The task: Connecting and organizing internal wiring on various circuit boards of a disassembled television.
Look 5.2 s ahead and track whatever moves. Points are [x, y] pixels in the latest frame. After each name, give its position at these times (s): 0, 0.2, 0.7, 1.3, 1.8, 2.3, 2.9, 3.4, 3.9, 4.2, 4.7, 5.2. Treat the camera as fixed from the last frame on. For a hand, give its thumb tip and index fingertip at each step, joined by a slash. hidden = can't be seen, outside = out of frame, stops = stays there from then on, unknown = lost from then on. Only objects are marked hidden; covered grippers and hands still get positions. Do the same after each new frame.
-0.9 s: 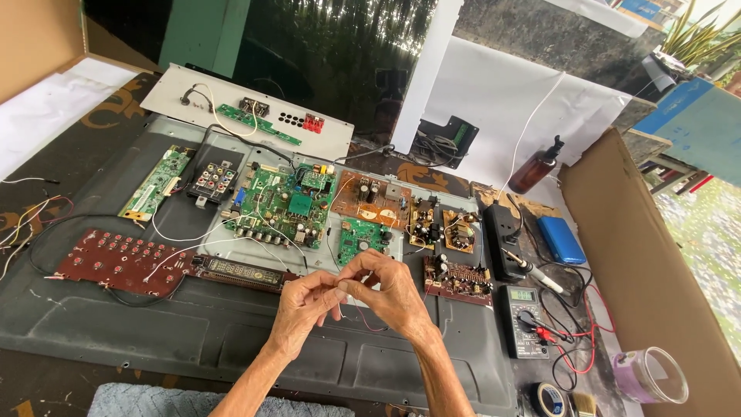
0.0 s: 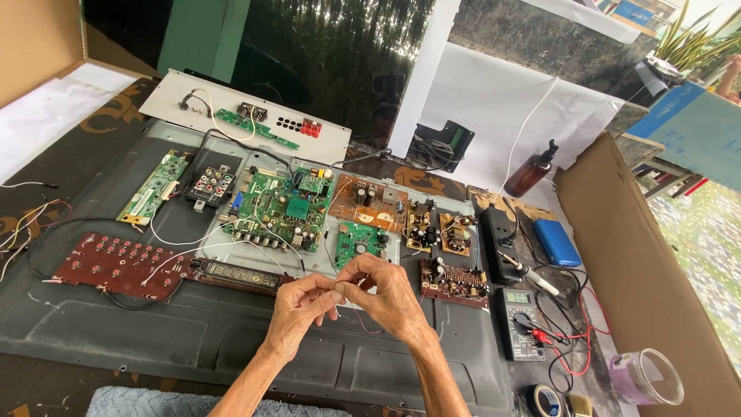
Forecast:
thin white wire: [337, 303] [337, 304] [336, 302] [337, 302] [336, 301] [335, 303] [336, 304] [334, 303] [338, 302] [327, 305] [293, 306] [283, 291]
thin red wire: [366, 329] [365, 327] [365, 329] [366, 329] [365, 330] [366, 331] [366, 330] [365, 329] [364, 329] [363, 326] [363, 326] [347, 295]
left hand: [339, 295]/[343, 294] [338, 294]/[344, 294] [337, 293]/[343, 293] [336, 293]/[342, 294] [337, 293]/[343, 294] [337, 294]/[342, 293] [337, 293]/[340, 293] [334, 293]/[339, 291] [339, 291]/[342, 288] [335, 290]/[335, 291] [290, 275]/[294, 278] [277, 271]/[281, 277]
right hand: [337, 284]/[339, 287] [337, 283]/[339, 287] [338, 281]/[338, 286] [337, 282]/[339, 287] [338, 284]/[338, 287] [337, 284]/[338, 287] [336, 283]/[337, 286] [336, 282]/[337, 284] [338, 287]/[338, 284] [337, 283]/[335, 282] [334, 294]/[331, 288] [327, 302]/[323, 302]

